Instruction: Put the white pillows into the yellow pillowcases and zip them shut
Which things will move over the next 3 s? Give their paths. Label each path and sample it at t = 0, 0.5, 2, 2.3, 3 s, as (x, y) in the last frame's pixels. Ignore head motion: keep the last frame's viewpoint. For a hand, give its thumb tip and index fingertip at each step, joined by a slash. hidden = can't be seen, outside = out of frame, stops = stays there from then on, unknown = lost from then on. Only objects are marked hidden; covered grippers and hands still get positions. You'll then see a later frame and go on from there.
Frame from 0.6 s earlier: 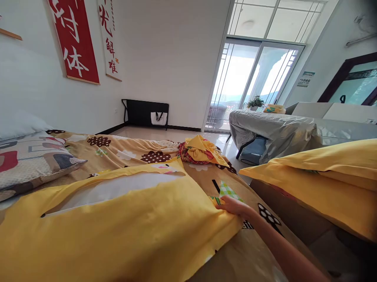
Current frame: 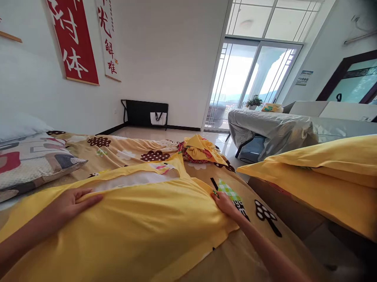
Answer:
yellow pillowcase: (121, 219) (122, 216) (134, 195) (160, 202) (164, 200)
white pillow: (124, 184) (113, 190) (139, 160) (159, 169) (167, 181)
left hand: (106, 197)/(107, 201) (139, 192)/(132, 200) unknown
right hand: (209, 197)/(208, 202) (198, 193)/(200, 195) (201, 160)/(203, 165) unknown

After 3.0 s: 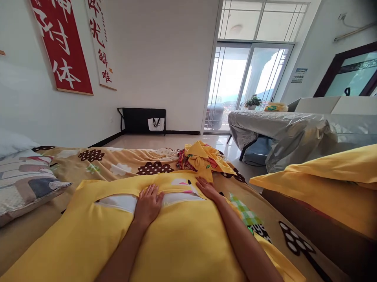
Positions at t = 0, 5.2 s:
yellow pillowcase: (165, 227) (140, 250)
white pillow: (168, 200) (137, 218)
left hand: (163, 190)/(160, 184) (24, 275)/outside

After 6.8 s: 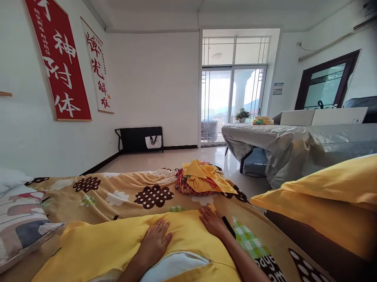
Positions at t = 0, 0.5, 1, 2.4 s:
yellow pillowcase: (144, 251) (147, 262) (137, 268) (142, 257)
white pillow: (171, 266) (162, 280) (126, 281) (120, 279)
left hand: (170, 235)/(169, 225) (168, 232)/(169, 223) outside outside/(197, 266)
right hand: (203, 216)/(200, 210) outside unknown

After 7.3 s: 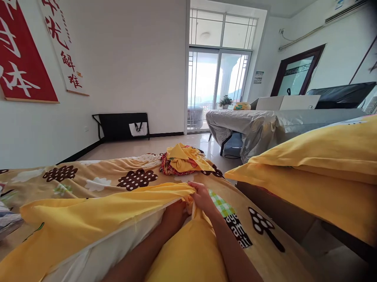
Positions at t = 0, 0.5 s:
white pillow: (109, 255) (117, 250)

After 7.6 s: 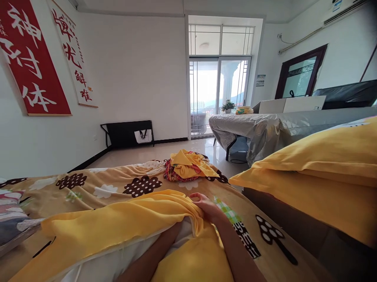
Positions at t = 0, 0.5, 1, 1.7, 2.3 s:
yellow pillowcase: (133, 239) (132, 241) (136, 236) (144, 238) (159, 234)
white pillow: (115, 262) (111, 263) (106, 264) (103, 275) outside
right hand: (189, 206)/(189, 200) (190, 216)/(188, 213) (195, 188)/(195, 187) (196, 157)/(195, 159) (196, 138)/(193, 137)

